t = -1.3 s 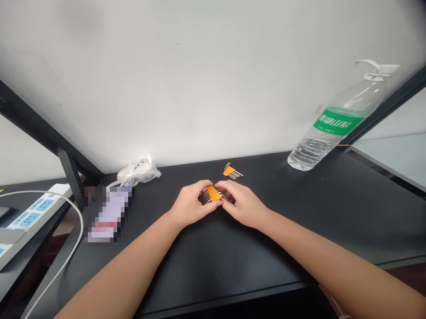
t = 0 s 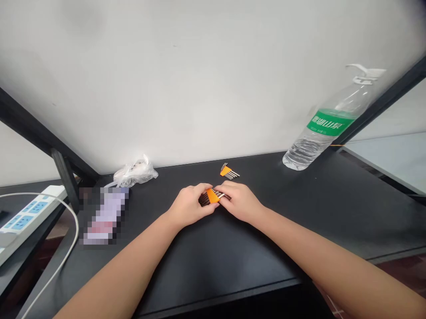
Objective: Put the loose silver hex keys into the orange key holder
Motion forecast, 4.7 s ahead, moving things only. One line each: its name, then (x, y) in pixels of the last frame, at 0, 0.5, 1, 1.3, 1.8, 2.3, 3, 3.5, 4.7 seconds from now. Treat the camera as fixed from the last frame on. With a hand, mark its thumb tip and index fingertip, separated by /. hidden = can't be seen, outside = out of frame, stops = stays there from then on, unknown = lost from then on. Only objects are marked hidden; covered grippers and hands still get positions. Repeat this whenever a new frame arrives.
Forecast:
orange hex key holder: (212, 196) (214, 198) (215, 202) (216, 201) (215, 201) (216, 204) (206, 195) stops
bunch of silver hex keys: (218, 194) (220, 196) (222, 199) (225, 199) (223, 198) (224, 201) (236, 214) (238, 203) (235, 193)
left hand: (216, 205)/(214, 191) (216, 207)/(212, 202) (218, 212)/(218, 199) (219, 211)/(218, 196) (219, 212)/(218, 198) (218, 213)/(217, 203) (209, 203)/(208, 194) stops
right hand: (223, 197)/(218, 199) (226, 197)/(223, 202) (225, 206)/(222, 205) (219, 187)/(226, 200) (221, 185)/(228, 197) (220, 186)/(224, 203) (225, 194)/(242, 205) (221, 190)/(240, 193) (243, 196)/(246, 195)

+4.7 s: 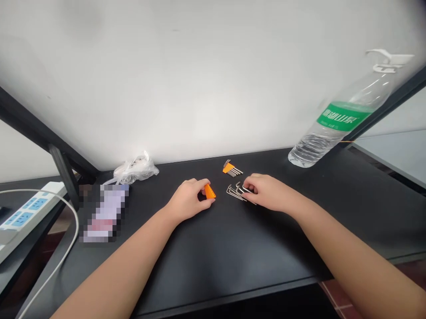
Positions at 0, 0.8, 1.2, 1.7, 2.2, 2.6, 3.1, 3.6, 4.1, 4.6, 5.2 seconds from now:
bunch of silver hex keys: (238, 191) (239, 190) (238, 192) (237, 192) (236, 192) (232, 197) (230, 200) (233, 199) (233, 194) (233, 196) (236, 194)
right hand: (246, 195)/(250, 194) (253, 189)/(259, 197) (246, 190)/(247, 194) (246, 193)/(238, 186) (244, 193)/(233, 191) (240, 198)/(228, 197) (240, 199)/(234, 200) (244, 198)/(238, 197) (234, 207)/(238, 212) (244, 201)/(247, 206) (245, 193)/(245, 194)

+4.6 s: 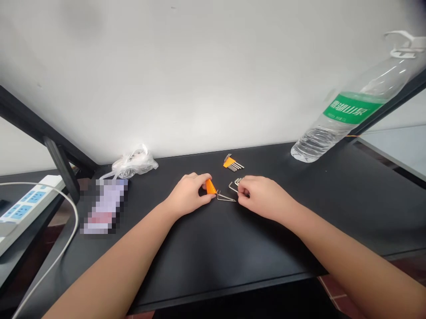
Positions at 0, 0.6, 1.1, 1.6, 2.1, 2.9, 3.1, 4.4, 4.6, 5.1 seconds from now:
bunch of silver hex keys: (232, 190) (237, 188) (232, 190) (238, 188) (223, 201) (225, 206) (216, 203) stops
largest silver hex key: hidden hidden hidden hidden hidden (227, 208) (225, 207) (229, 183) (228, 183) (220, 194)
right hand: (244, 195)/(247, 200) (245, 187)/(245, 188) (235, 201)/(237, 206) (241, 192)/(241, 185) (224, 205)/(219, 198) (228, 198)/(218, 194) (228, 197)/(221, 194) (240, 179)/(236, 178) (239, 181)/(235, 179) (225, 194)/(223, 192)

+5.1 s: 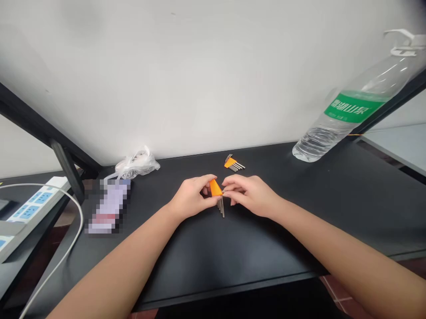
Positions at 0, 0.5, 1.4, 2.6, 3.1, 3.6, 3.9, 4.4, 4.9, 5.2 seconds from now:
orange hex key holder: (215, 189) (208, 182) (206, 181) (211, 188) (213, 188) (211, 183) (211, 184) stops
largest silver hex key: (221, 194) (212, 189) (210, 188) (213, 194) (215, 194) (215, 190) (216, 191) stops
large silver hex key: hidden hidden (234, 204) (223, 188) (218, 190) (216, 185) (217, 186) (218, 188) hidden hidden
medium silver hex key: hidden hidden (223, 201) (223, 201) (223, 201) (231, 200) (229, 179) (224, 183) stops
left hand: (219, 198)/(218, 181) (207, 190)/(213, 172) (206, 189)/(210, 173) (215, 196)/(216, 180) (216, 195)/(217, 181) (214, 191)/(215, 175) (215, 191)/(216, 176) (216, 193)/(217, 178) stops
right hand: (227, 193)/(224, 191) (231, 195)/(225, 196) (248, 198)/(245, 200) (241, 190)/(230, 191) (230, 194)/(223, 190) (245, 198)/(244, 199) (244, 181)/(239, 183) (242, 184)/(233, 187) (239, 188)/(229, 190) (242, 187)/(232, 190)

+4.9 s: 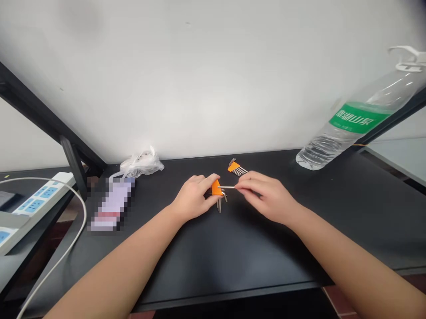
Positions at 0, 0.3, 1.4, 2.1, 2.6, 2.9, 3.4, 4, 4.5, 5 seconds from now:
orange hex key holder: (216, 188) (216, 189) (212, 183) (213, 182) (213, 184) (215, 187) (219, 190) (218, 188) (212, 180) (212, 181)
largest silver hex key: (221, 195) (221, 196) (216, 189) (217, 189) (218, 190) (220, 193) (223, 197) (223, 195) (216, 187) (216, 188)
medium silver hex key: (228, 187) (228, 188) (218, 183) (218, 182) hidden hidden hidden hidden hidden hidden
small silver hex key: hidden hidden hidden (221, 199) (245, 197) (236, 188) (230, 185) (223, 185) hidden hidden
left hand: (221, 196)/(221, 182) (221, 196)/(221, 180) (213, 189)/(216, 171) (214, 190)/(217, 172) (214, 191)/(218, 173) (217, 193)/(221, 177) (222, 197)/(224, 180) (223, 196)/(224, 179) (213, 187)/(215, 169) (214, 188)/(215, 170)
right hand: (243, 192)/(234, 193) (247, 191)/(236, 193) (236, 202)/(224, 201) (238, 199)/(225, 195) (257, 200)/(259, 203) (249, 189)/(245, 191) (241, 187)/(235, 189) (236, 188)/(231, 188) (232, 198)/(219, 195) (236, 197)/(224, 196)

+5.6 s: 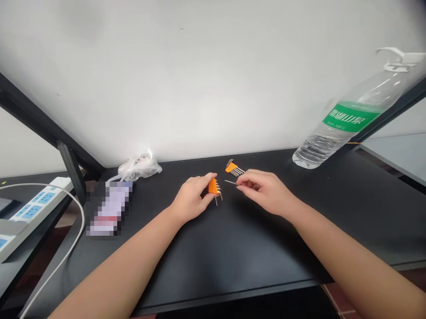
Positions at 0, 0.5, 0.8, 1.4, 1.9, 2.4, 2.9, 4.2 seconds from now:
orange hex key holder: (213, 187) (215, 191) (216, 193) (218, 191) (205, 178) (206, 179) (210, 182) (216, 189)
largest silver hex key: (218, 193) (220, 197) (221, 199) (223, 199) (211, 184) (211, 186) (215, 188) (221, 196)
thin silver hex key: (231, 182) (225, 185) (223, 188) (223, 185) hidden hidden hidden hidden
very thin silver hex key: hidden hidden hidden hidden hidden hidden (220, 196) (226, 184)
left hand: (214, 193)/(217, 176) (218, 197)/(221, 181) (219, 198)/(223, 183) (217, 196)/(222, 180) (207, 185)/(208, 166) (208, 186)/(210, 168) (211, 189)/(214, 169) (220, 198)/(221, 181)
right hand: (242, 189)/(240, 191) (240, 189)/(232, 192) (237, 193)/(229, 198) (227, 188)/(224, 188) (230, 200)/(216, 195) (233, 201)/(222, 199) (229, 194)/(223, 195) (239, 185)/(232, 191)

